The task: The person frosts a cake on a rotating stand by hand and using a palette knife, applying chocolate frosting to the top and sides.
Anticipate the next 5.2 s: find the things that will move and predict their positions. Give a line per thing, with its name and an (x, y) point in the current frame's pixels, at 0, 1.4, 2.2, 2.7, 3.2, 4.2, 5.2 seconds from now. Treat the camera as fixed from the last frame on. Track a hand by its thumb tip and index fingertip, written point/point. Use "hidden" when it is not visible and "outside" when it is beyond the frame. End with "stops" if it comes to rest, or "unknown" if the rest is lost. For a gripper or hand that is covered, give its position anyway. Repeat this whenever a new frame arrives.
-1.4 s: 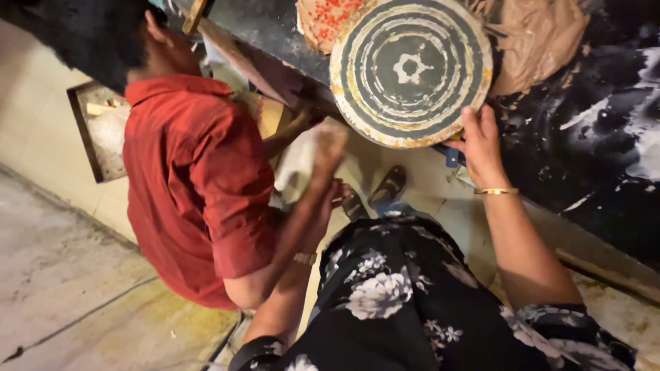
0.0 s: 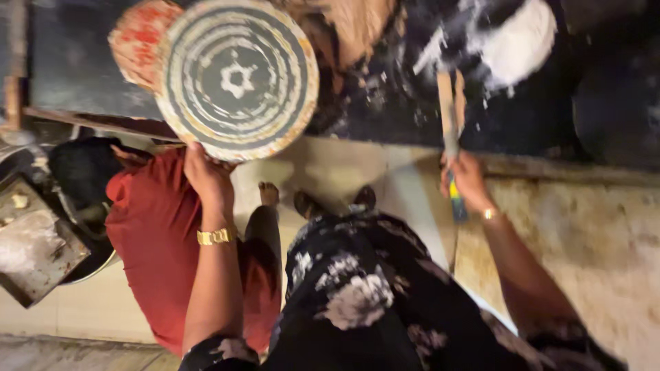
round rotating cake stand: (237, 79) (220, 98) (103, 58) stops
palette knife with blue and yellow handle: (451, 142) (278, 119) (298, 154) outside (306, 53) (342, 80) (339, 60)
left hand: (194, 141)/(210, 137) (282, 158)/(289, 153) (297, 159)/(304, 166) outside/(2, 104) (83, 126)/(88, 144) (89, 86)/(101, 85) (65, 101)/(77, 98)
right hand: (441, 155)/(437, 155) (303, 134)/(287, 111) (323, 175)/(307, 148) (31, 143)/outside (313, 83)/(305, 55) (343, 118)/(344, 98) (343, 105)/(343, 85)

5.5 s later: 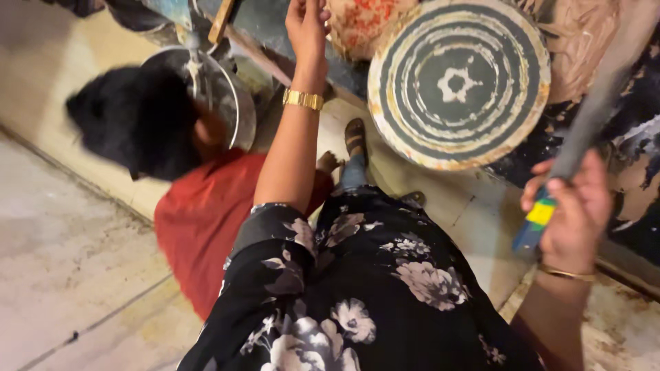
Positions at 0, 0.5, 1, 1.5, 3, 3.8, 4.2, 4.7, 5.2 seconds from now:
round rotating cake stand: (457, 85) (457, 85) (457, 85) (457, 85) (457, 85) (457, 77) (382, 7) outside outside
palette knife with blue and yellow handle: (580, 139) (454, 67) (381, 159) (367, 116) (433, 153) (427, 173) (386, 131) (375, 105) (376, 102)
frosted cake layer with red bits: (366, 21) (366, 21) (366, 21) (395, 33) (471, 40) (464, 81) (396, 22) outside outside
left hand: outside outside outside outside/(363, 13) outside/(431, 22) (403, 34)/(406, 41) outside (320, 58)/outside (322, 56)/outside
right hand: (553, 181)/(569, 150) (430, 155)/(430, 151) (379, 222)/(395, 203) (353, 134)/(363, 131) (407, 193)/(424, 180) (408, 204)/(419, 193) (375, 164)/(383, 152) (365, 147)/(373, 134) (370, 144)/(376, 131)

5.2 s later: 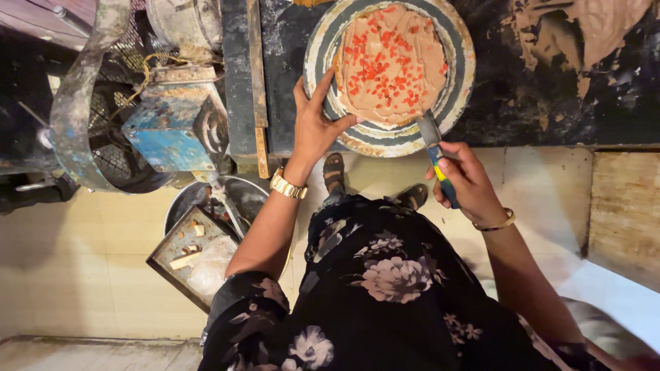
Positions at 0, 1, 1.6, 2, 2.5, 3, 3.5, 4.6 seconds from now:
round rotating cake stand: (390, 72) (421, 106) stops
palette knife with blue and yellow handle: (428, 129) (543, 122) (495, 134) stops
frosted cake layer with red bits: (391, 65) (467, 95) stops
plain golden sponge cake layer: outside outside outside outside outside (442, 87) (433, 92) (429, 93)
left hand: (361, 121)/(330, 68) (317, 93)/(289, 69) outside outside outside (416, 34)/(400, 11) (399, 7)/(376, 8) (375, 124)/(378, 71)
right hand: (443, 163)/(439, 149) (526, 168)/(535, 161) (512, 153)/(525, 139) (493, 155)/(504, 139) (509, 100)/(521, 74) (497, 68)/(499, 15) (483, 115)/(498, 74) (436, 110)/(454, 60)

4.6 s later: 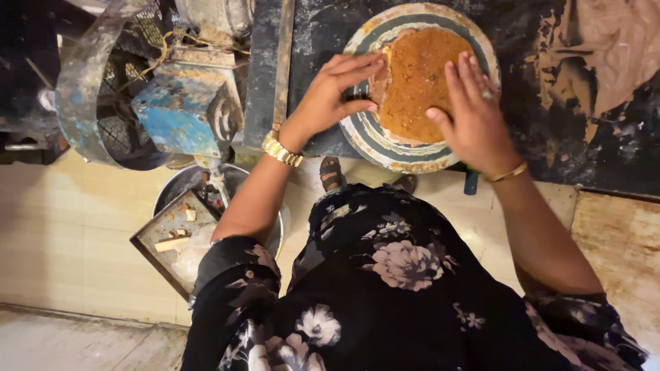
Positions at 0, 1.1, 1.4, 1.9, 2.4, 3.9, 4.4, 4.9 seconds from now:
round rotating cake stand: (420, 89) (420, 89) (420, 89) (420, 89) (411, 77) (366, 65) (381, 64) (390, 64)
palette knife with blue and yellow handle: (471, 180) (471, 180) (495, 112) (542, 105) (526, 133) (459, 159) (474, 164) (461, 162)
plain golden sponge cake layer: (428, 85) (407, 87) (388, 85) (375, 75) (416, 70) (363, 62) (382, 62) (392, 62)
left hand: (373, 113)/(382, 62) (414, 123)/(428, 72) (427, 129)/(438, 71) (308, 71)/(272, 45) (331, 107)/(338, 107) (339, 135)/(348, 144) (329, 128)/(337, 134) (359, 130)/(347, 100)
right hand: (432, 107)/(452, 61) (448, 169)/(465, 138) (440, 164)/(452, 137) (475, 159)/(481, 135) (492, 168)/(519, 134) (462, 179)/(452, 163) (477, 199)/(474, 179) (464, 190)/(463, 174)

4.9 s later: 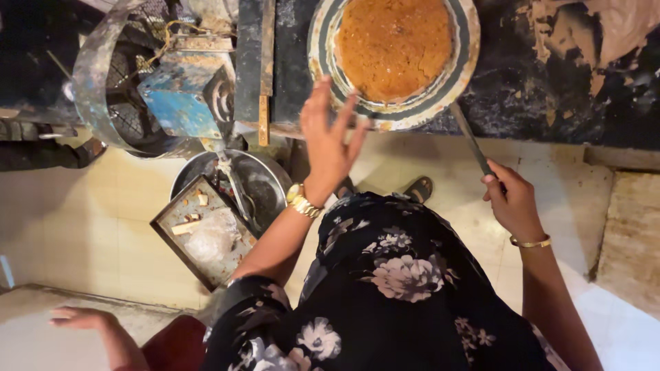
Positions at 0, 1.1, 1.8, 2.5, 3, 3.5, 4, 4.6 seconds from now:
round rotating cake stand: (394, 45) (408, 42) (368, 28) (389, 26) (403, 32) (397, 34) (400, 35) (397, 25)
palette knife with blue and yellow handle: (476, 149) (497, 143) (586, 135) (599, 24) outside (610, 132) (545, 104) (605, 100)
plain golden sponge cake layer: (394, 43) (410, 36) (366, 22) (391, 17) (404, 24) (398, 26) (404, 27) (409, 20)
left hand: (368, 119)/(352, 88) (375, 106)/(352, 59) (312, 101)/(335, 100) (328, 106)/(346, 110) (323, 98)/(342, 101) (318, 101)/(336, 95) (328, 96)/(344, 110) (344, 108)/(363, 117)
right hand: (488, 176)/(487, 159) (503, 176)/(504, 157) (557, 187)/(584, 164) (585, 47)/(593, 46) outside (579, 177)/(589, 170) (542, 145)/(546, 134) (583, 139)/(602, 115)

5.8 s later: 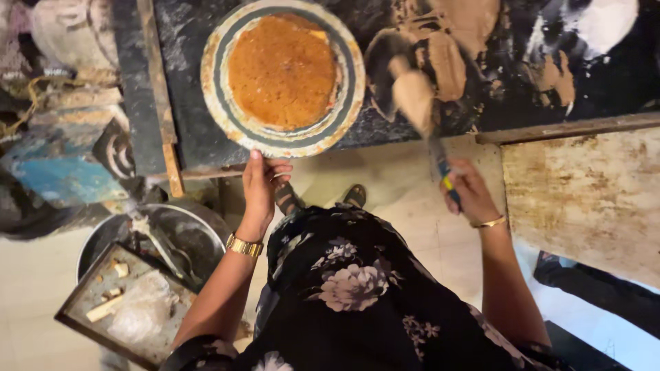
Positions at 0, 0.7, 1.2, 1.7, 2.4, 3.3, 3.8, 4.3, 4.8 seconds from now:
round rotating cake stand: (283, 77) (281, 72) (293, 79) (297, 87) (293, 89) (303, 89) (301, 89) (301, 84) (301, 83)
palette knife with blue and yellow handle: (431, 136) (441, 85) (425, 115) (373, 95) (385, 100) (367, 134) (389, 94) (377, 109) (352, 137)
plain golden sponge cake layer: (283, 71) (283, 71) (283, 71) (283, 71) (283, 92) (293, 85) (290, 84) (292, 80) (295, 77)
left hand: (253, 154)/(273, 159) (271, 158)/(285, 163) (269, 154)/(284, 158) (285, 166)/(297, 167) (257, 159)/(275, 161) (278, 161)/(297, 162) (268, 156)/(285, 158) (275, 155)/(289, 163) (244, 145)/(261, 148)
right hand: (450, 176)/(447, 165) (431, 113)/(438, 107) (435, 155)/(435, 142) (403, 155)/(407, 133) (426, 142)/(414, 127) (419, 171)/(406, 148) (426, 140)/(416, 122) (418, 157)/(406, 134) (401, 180)/(388, 156)

